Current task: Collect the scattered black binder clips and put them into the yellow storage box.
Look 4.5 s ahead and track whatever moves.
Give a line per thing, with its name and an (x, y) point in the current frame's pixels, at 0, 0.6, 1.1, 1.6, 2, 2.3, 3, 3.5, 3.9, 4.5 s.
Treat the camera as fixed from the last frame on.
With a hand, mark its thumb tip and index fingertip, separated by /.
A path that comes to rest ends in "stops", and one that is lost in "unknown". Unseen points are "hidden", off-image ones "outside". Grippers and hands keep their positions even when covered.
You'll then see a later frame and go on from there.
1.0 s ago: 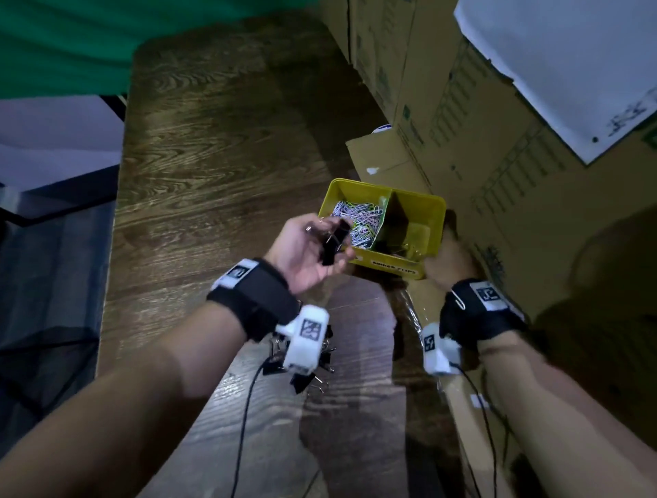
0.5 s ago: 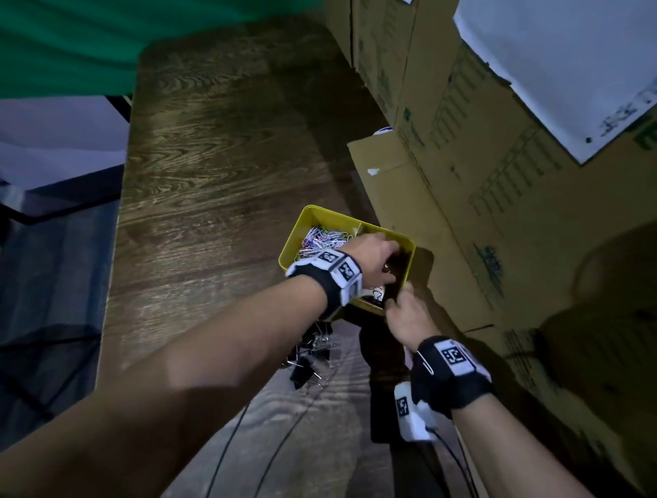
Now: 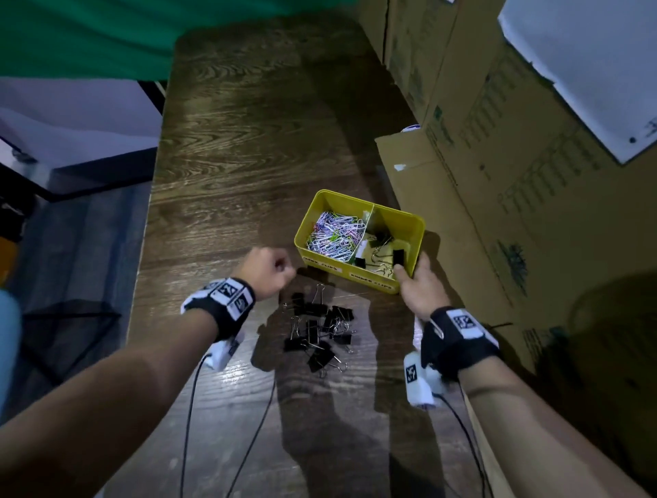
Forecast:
bunch of black binder clips: hidden (289, 321) (262, 308) (275, 312) (286, 316) (274, 267) hidden hidden hidden hidden
bunch of black binder clips: (343, 313) (343, 315) (378, 304) (348, 313) (369, 299) (415, 272) (386, 252) stops
bunch of black binder clips: hidden hidden hidden hidden hidden hidden hidden (289, 366) (284, 368) (248, 341)
left hand: (289, 269)/(290, 274) (294, 335)/(291, 302) (277, 290)/(280, 283) (315, 326)/(322, 305) (297, 296)/(304, 289) (273, 243)/(294, 252) (399, 211)/(407, 213) (316, 292)/(323, 292) (294, 385)/(297, 349) (258, 357)/(256, 339)
right hand: (397, 265)/(413, 253) (334, 318)/(338, 306) (355, 297)/(363, 302) (339, 325)/(349, 297) (361, 301)/(355, 290) (416, 249)/(401, 256) (398, 204)/(394, 208) (342, 316)/(343, 302) (335, 372)/(330, 344) (355, 326)/(345, 339)

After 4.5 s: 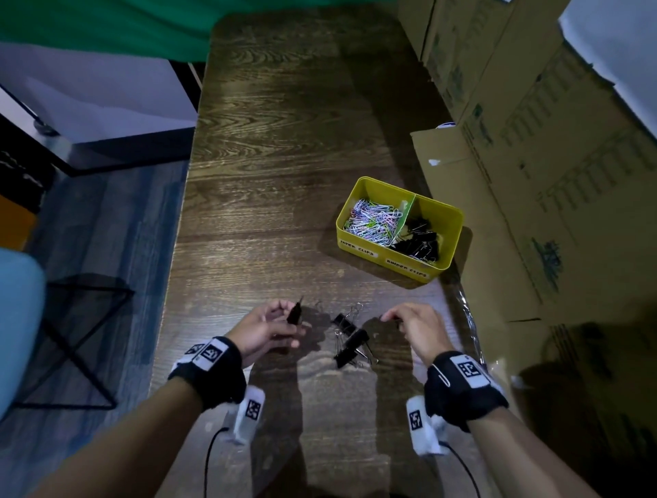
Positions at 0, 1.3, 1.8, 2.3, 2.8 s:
bunch of black binder clips: (295, 313) hidden (309, 264) (419, 215) (416, 235)
bunch of black binder clips: hidden (392, 319) (440, 300) (461, 224) (434, 243)
left hand: (298, 331)/(297, 314) (357, 325)/(347, 297) (310, 250)/(329, 255) (437, 174)/(436, 199) (434, 194)/(431, 206)
right hand: (394, 308)/(384, 320) (377, 316)/(379, 307) (435, 291)/(434, 281) (464, 190)/(447, 204) (434, 197)/(436, 197)

